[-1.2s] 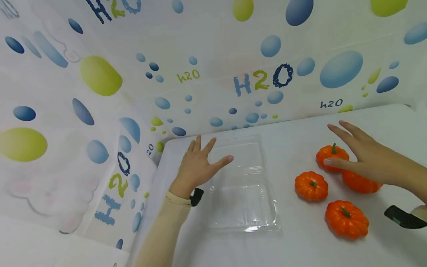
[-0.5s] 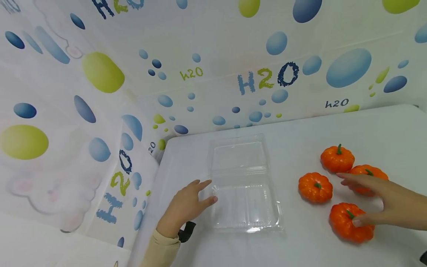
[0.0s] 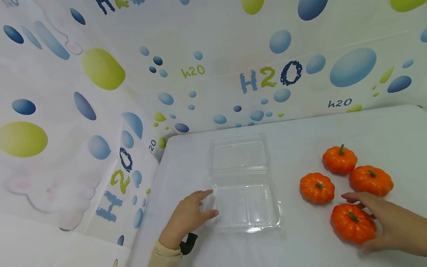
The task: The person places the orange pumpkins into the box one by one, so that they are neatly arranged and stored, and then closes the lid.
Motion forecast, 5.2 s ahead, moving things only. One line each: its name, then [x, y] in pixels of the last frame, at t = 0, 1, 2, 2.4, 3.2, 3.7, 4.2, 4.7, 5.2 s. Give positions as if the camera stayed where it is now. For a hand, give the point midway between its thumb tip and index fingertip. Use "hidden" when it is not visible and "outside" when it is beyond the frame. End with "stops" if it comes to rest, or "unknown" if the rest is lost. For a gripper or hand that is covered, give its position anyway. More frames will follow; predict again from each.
small orange pumpkin: [353, 223] [315, 234] [244, 186] [234, 188] [230, 195] [229, 196] [233, 196] stops
left hand: [210, 202] [205, 204] [205, 205] [207, 205] [207, 210] stops
right hand: [344, 221] [310, 225] [247, 177] [235, 181] [230, 190] [228, 192] [229, 196] [236, 191] [267, 173]

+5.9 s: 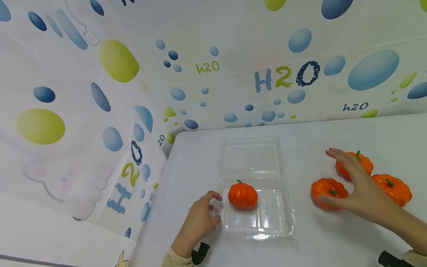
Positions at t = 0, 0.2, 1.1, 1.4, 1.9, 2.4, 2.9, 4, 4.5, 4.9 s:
small orange pumpkin: [329, 194] [329, 194] [329, 194] [329, 194] [329, 194] [328, 196] [323, 195] [295, 199] [285, 195] [279, 190]
right hand: [316, 173] [321, 174] [321, 189] [321, 193] [321, 195] [320, 196] [317, 192] [295, 196] [289, 190] [284, 185]

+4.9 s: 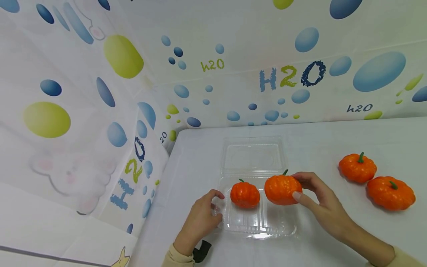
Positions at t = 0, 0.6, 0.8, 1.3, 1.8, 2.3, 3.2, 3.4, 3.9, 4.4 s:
small orange pumpkin: [283, 190] [275, 192] [275, 192] [273, 193] stops
right hand: [287, 184] [277, 187] [276, 188] [273, 189] [272, 190] [272, 189] [296, 189] [309, 190] [347, 182] [384, 170]

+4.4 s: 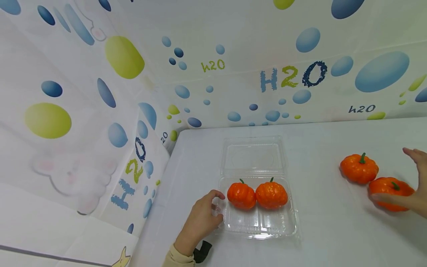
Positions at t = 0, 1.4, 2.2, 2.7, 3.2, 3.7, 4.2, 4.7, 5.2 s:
small orange pumpkin: [392, 194] [392, 196] [358, 198] [332, 201] [300, 206] [276, 203] [259, 205] [249, 214] [246, 218]
right hand: [386, 171] [384, 194] [354, 195] [331, 194] [301, 200] [278, 195] [263, 199] [251, 210] [245, 217]

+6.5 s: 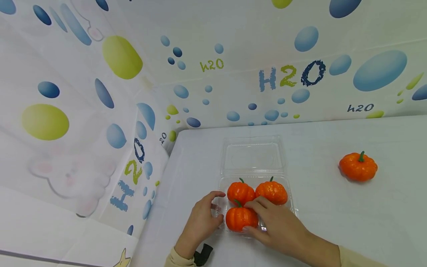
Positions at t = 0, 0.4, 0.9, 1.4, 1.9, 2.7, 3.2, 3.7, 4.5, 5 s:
small orange pumpkin: [358, 167] [358, 167] [358, 167] [358, 167] [358, 167] [358, 167] [360, 166] [352, 167] [321, 181] [306, 192]
right hand: [239, 220] [240, 218] [257, 206] [307, 166] [349, 144] [355, 157] [356, 165] [347, 166] [315, 179] [304, 187]

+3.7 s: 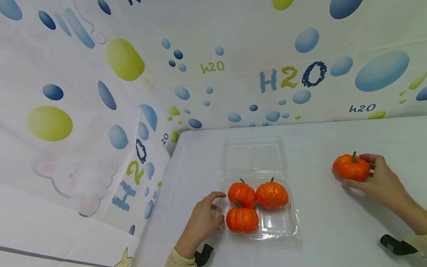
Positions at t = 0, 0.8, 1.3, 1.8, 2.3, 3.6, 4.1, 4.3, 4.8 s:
small orange pumpkin: [352, 168] [319, 183] [303, 193] [297, 193] [291, 199] [276, 221] stops
right hand: [349, 168] [316, 181] [304, 188] [303, 186] [296, 191] [277, 218] stops

